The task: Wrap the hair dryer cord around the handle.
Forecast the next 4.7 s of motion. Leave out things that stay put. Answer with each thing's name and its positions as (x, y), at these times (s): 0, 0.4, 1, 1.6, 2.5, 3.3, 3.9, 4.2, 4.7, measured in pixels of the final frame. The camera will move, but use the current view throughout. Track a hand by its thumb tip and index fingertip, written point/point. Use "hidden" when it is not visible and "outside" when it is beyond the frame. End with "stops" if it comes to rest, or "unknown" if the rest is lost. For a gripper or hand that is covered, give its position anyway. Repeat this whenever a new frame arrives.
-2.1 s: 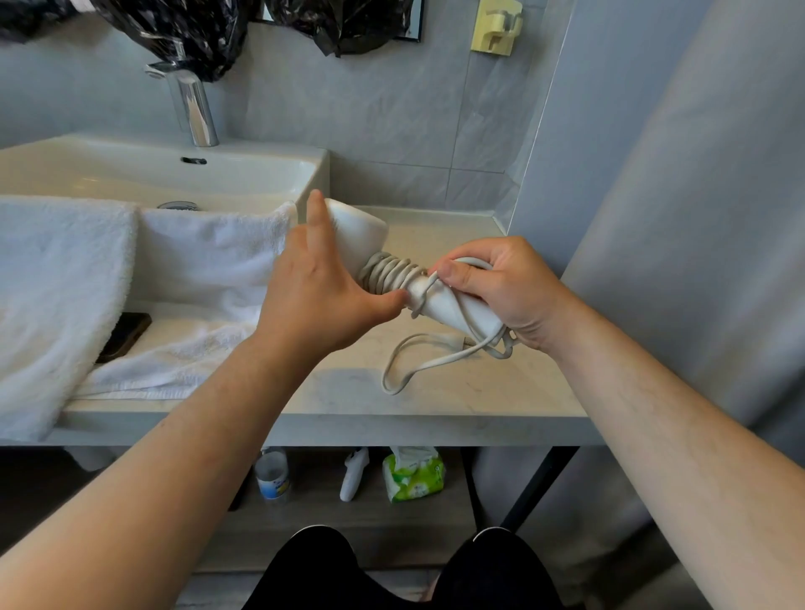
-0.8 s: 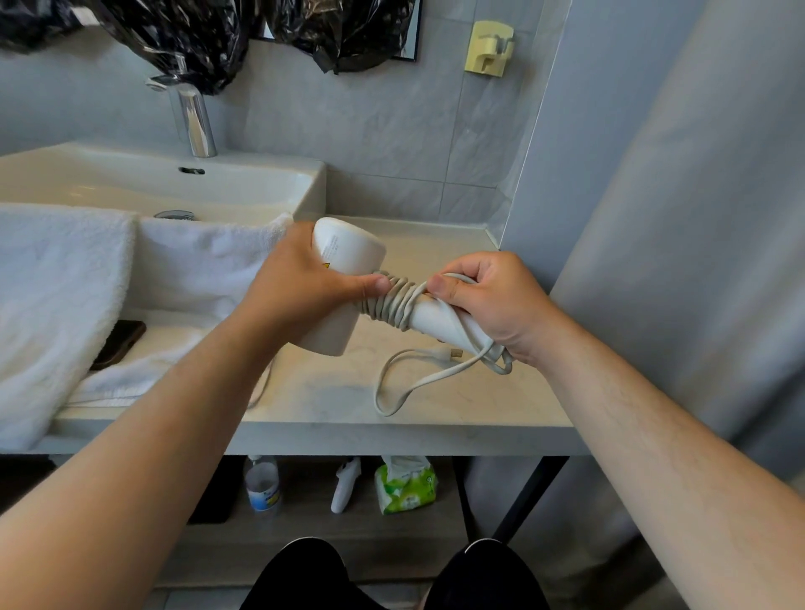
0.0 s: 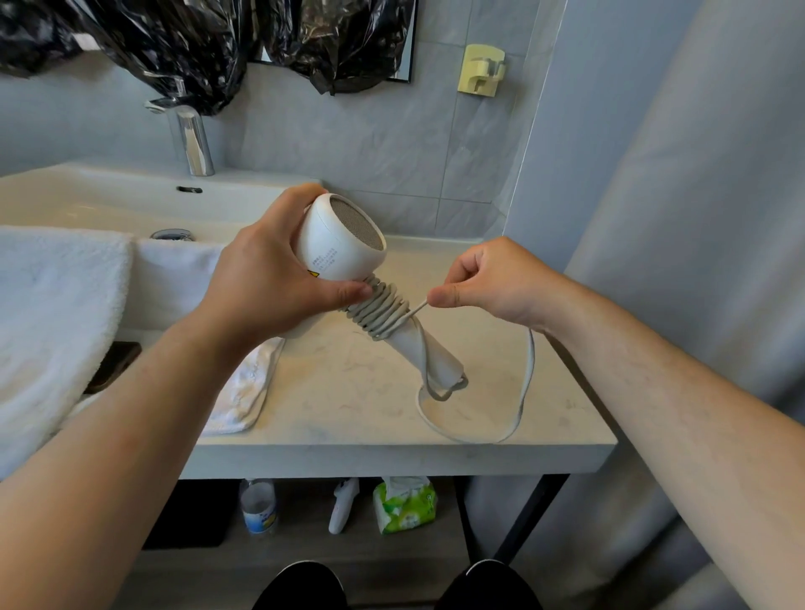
white hair dryer with cord: (367, 299) (370, 266) (364, 243) (377, 245) (371, 256) (363, 260) (371, 295) (362, 269) (381, 291)
left hand: (373, 290)/(333, 195) (357, 236)/(323, 209) (362, 214)/(293, 204) (382, 227)/(313, 189) (350, 232)/(340, 243) (364, 245)/(300, 206) (357, 263)/(336, 251) (341, 249)/(337, 257) (353, 279)/(293, 264)
right hand: (419, 299)/(444, 297) (433, 249)/(433, 266) (421, 270)/(409, 282) (430, 289)/(419, 307) (435, 269)/(423, 252) (404, 288)/(419, 311) (437, 269)/(440, 267) (444, 280)/(435, 266) (438, 240)/(434, 261)

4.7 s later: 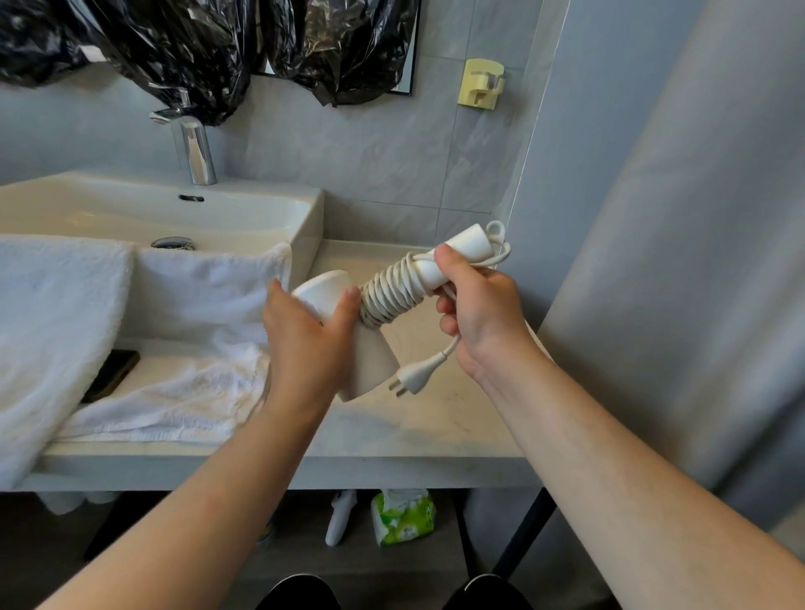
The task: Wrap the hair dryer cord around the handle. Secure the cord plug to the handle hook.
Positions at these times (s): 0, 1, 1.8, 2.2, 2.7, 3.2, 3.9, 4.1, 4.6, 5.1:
white hair dryer with cord: (380, 302) (378, 362) (379, 371) (376, 373) (379, 376) (378, 378) (372, 376) (374, 374) (374, 374) (373, 367)
left hand: (352, 290)/(293, 274) (397, 317)/(387, 268) (392, 296)/(388, 297) (381, 281)/(382, 295) (399, 289)/(388, 297) (390, 292)/(382, 303) (390, 292)/(374, 302) (388, 292)/(376, 300) (380, 296)/(380, 295) (389, 292)/(389, 284)
right hand: (437, 253)/(433, 273) (403, 325)/(395, 296) (422, 282)/(425, 255) (409, 297)/(403, 285) (425, 288)/(419, 261) (411, 295)/(405, 256) (398, 292)/(395, 264) (399, 288)/(394, 264) (387, 299)/(399, 271) (388, 292)/(399, 272)

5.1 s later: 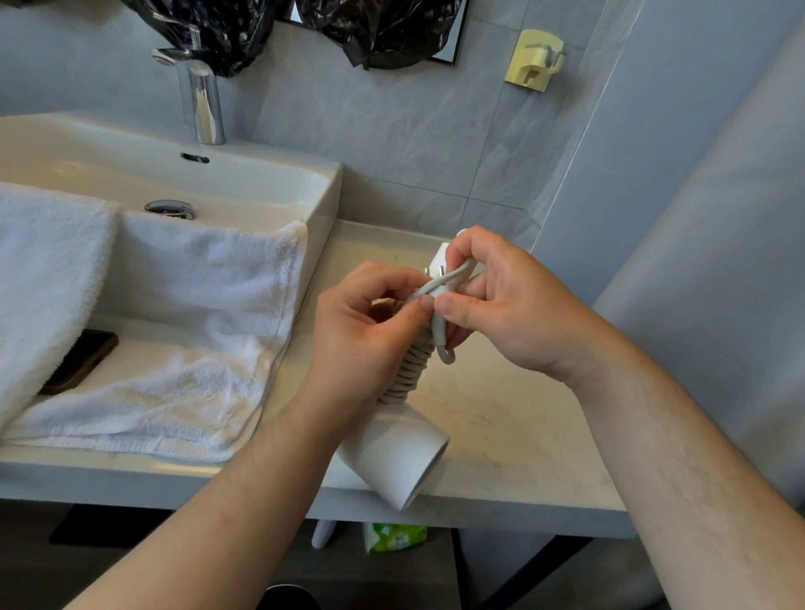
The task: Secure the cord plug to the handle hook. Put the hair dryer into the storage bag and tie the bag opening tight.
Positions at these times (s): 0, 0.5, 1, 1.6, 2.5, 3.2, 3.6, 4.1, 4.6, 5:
white hair dryer with cord: (402, 390) (402, 392) (407, 381) (409, 381) (411, 378) (433, 336) (432, 368) (437, 405) (426, 428) (436, 368)
left hand: (431, 297)/(432, 287) (431, 302)/(421, 296) (435, 279)/(441, 281) (405, 292)/(408, 276) (470, 348)/(454, 342) (433, 292)/(431, 301) (410, 281)/(406, 296) (345, 320)/(355, 327) (289, 349)/(317, 355) (324, 317)/(344, 321)
right hand: (430, 297)/(447, 275) (442, 262)/(439, 271) (451, 288)/(451, 293) (471, 294)/(473, 293) (487, 298)/(492, 292) (512, 408)/(515, 325) (520, 393)/(517, 355) (544, 391)/(506, 371) (541, 414)/(502, 387) (517, 345)/(485, 340)

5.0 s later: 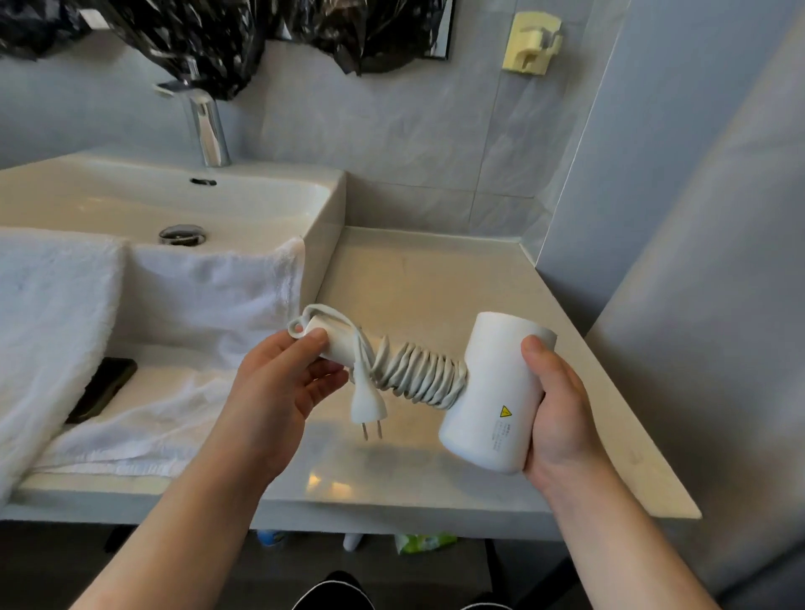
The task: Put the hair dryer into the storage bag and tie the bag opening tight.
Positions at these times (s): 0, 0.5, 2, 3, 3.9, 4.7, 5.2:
white hair dryer with cord: (436, 380) (437, 308) outside outside outside outside outside
left hand: (319, 334)/(340, 337) (336, 296)/(358, 297) outside outside outside outside outside
right hand: (520, 351)/(489, 346) (486, 269)/(470, 296) outside outside outside outside outside

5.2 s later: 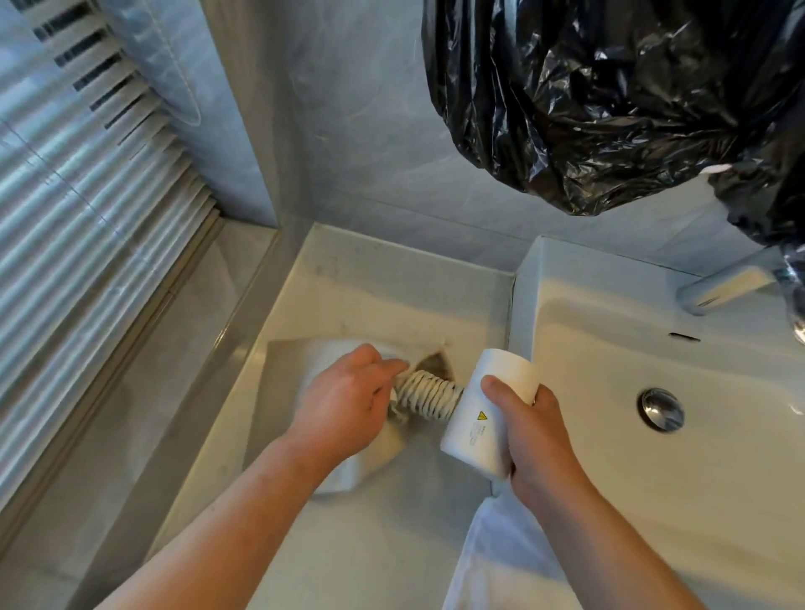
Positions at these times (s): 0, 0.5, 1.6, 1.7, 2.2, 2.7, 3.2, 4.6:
white hair dryer with cord: (453, 405) (413, 421) (388, 440) (387, 436) (392, 434) hidden hidden hidden
beige drawstring storage bag: (321, 409) (346, 346) (396, 351) (394, 349) (388, 350) (397, 341) (410, 338) (387, 338)
left hand: (386, 378)/(407, 366) (368, 409)/(380, 405) (347, 438)/(356, 419) (335, 429)/(346, 423) (355, 432)/(367, 451) (365, 371)/(393, 403) (334, 385)/(312, 368) (315, 385)/(311, 393)
right hand: (482, 382)/(501, 379) (422, 405)/(446, 416) (377, 474)/(416, 425) (380, 464)/(422, 423) (426, 420)/(431, 423) (415, 439)/(436, 442) (425, 433)/(436, 447) (411, 420)/(419, 418)

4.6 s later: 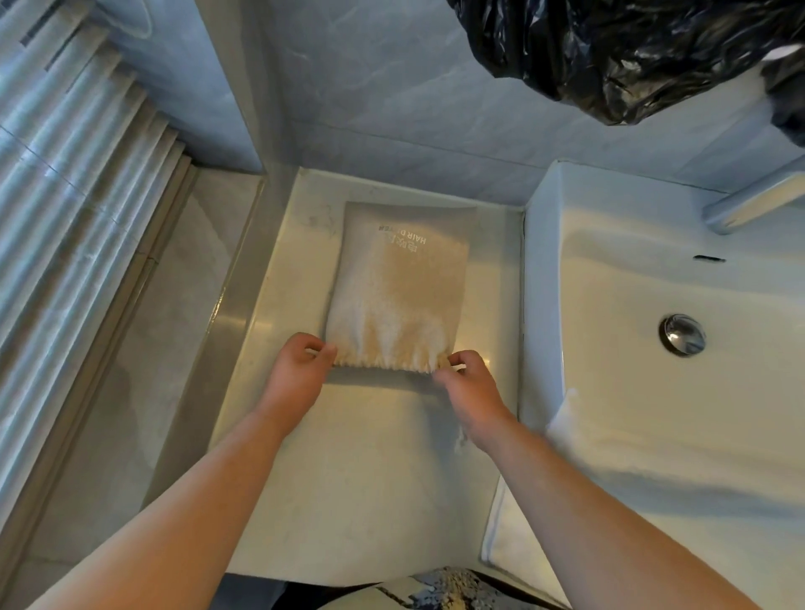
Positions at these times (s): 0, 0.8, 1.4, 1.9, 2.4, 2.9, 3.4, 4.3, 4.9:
beige drawstring storage bag: (399, 288) (400, 287) (400, 289) (405, 289) (390, 318) (431, 346) (708, 560) outside outside
left hand: (329, 345)/(326, 353) (310, 319)/(281, 298) (418, 253)/(398, 234) (397, 242)/(376, 225) (353, 262)/(353, 272) (362, 256)/(374, 277) (629, 400)/(619, 422) outside outside
right hand: (436, 370)/(443, 367) (473, 380)/(477, 368) (395, 362)/(391, 372) (460, 306)/(448, 329) (457, 323)/(446, 329) (541, 350)/(516, 340) outside outside outside

